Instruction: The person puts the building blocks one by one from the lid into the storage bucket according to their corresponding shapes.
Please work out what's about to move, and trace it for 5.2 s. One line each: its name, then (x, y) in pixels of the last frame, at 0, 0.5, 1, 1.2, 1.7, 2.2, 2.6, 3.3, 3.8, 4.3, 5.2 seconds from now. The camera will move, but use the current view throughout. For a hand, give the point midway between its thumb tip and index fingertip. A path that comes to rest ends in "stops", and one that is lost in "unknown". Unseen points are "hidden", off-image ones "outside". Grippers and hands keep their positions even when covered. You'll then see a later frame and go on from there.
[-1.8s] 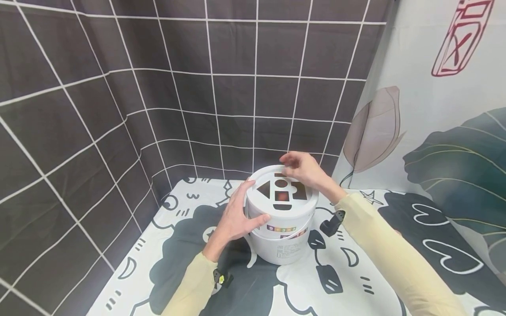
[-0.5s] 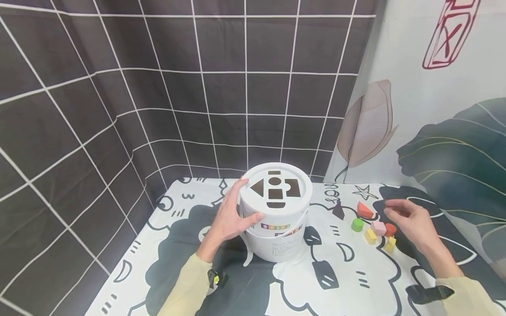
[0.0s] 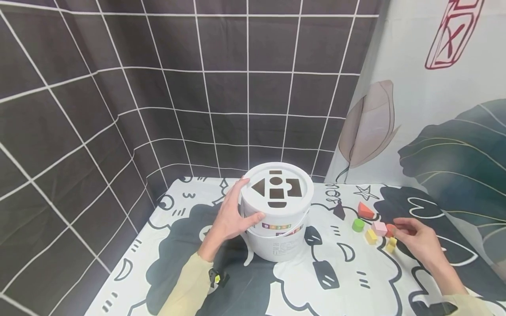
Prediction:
small yellow rectangular block: (391, 245) (391, 245) (391, 245) (391, 244) (389, 241) (382, 226) (372, 213) (341, 180) (310, 166) (287, 164) (274, 166)
right hand: (401, 226) (404, 236) (401, 242) (400, 244) (398, 240) (389, 226) (378, 213) (346, 180) (316, 166) (292, 163) (279, 169)

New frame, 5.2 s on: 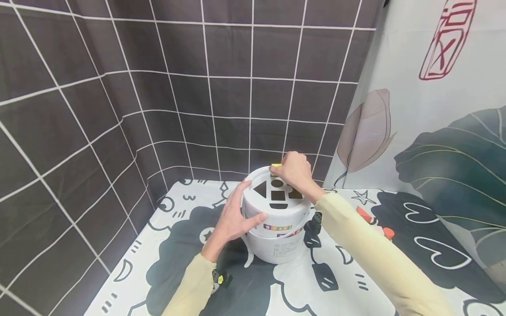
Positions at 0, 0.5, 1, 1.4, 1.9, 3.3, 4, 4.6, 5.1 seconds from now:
yellow rectangular block: (369, 239) (369, 239) (369, 239) (369, 239) (369, 239) (368, 239) (369, 238) (369, 239) (361, 225)
right hand: (280, 171) (284, 166) (335, 171) (358, 191) (376, 215) (381, 240) (379, 242) (380, 242) (372, 229)

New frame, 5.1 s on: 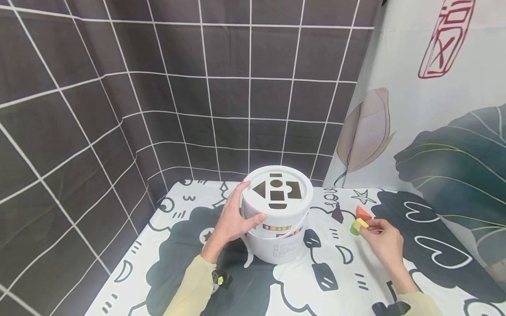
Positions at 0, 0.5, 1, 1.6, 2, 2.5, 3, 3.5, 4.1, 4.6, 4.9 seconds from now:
yellow rectangular block: (361, 225) (347, 205) (324, 181) (293, 170) (285, 171) (277, 170) (274, 172) hidden hidden hidden hidden
right hand: (371, 228) (358, 208) (334, 182) (302, 170) (293, 170) (284, 170) (282, 171) (312, 166) (343, 181) (358, 199) (360, 207)

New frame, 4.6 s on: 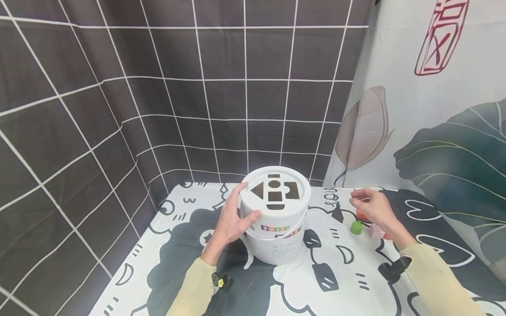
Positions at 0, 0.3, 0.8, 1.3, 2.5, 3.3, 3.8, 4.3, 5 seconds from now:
green cylinder block: (357, 227) (357, 227) (357, 227) (356, 228) (356, 228) (350, 214) (344, 201) (331, 183) (300, 172)
right hand: (357, 198) (360, 206) (364, 218) (365, 222) (364, 226) (357, 212) (350, 199) (337, 181) (304, 170)

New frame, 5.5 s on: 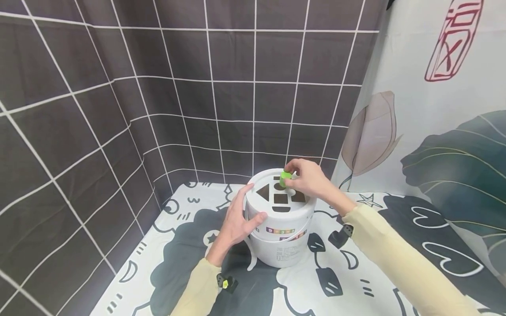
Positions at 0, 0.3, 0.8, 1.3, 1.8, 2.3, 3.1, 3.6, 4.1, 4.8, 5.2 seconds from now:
pink cube block: (382, 237) (382, 237) (382, 237) (382, 237) (382, 237) (382, 237) (382, 237) (382, 236) (382, 236) (381, 233) (376, 226)
right hand: (290, 177) (284, 179) (290, 175) (330, 176) (362, 188) (381, 206) (388, 228) (387, 233) (388, 236) (386, 232) (381, 225)

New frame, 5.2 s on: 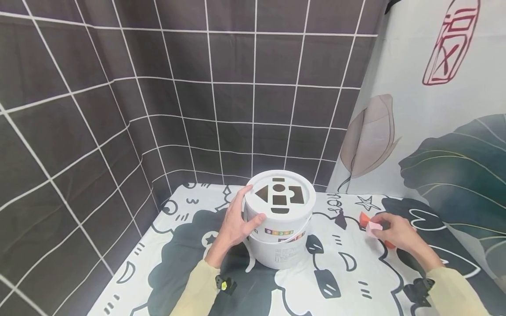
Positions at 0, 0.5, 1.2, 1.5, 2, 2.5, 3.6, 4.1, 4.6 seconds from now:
pink cube block: (374, 228) (360, 214) (335, 194) (322, 185) (296, 188) (280, 194) hidden hidden hidden
right hand: (379, 227) (361, 214) (337, 193) (324, 185) (298, 188) (283, 194) (330, 194) (363, 212) (383, 226)

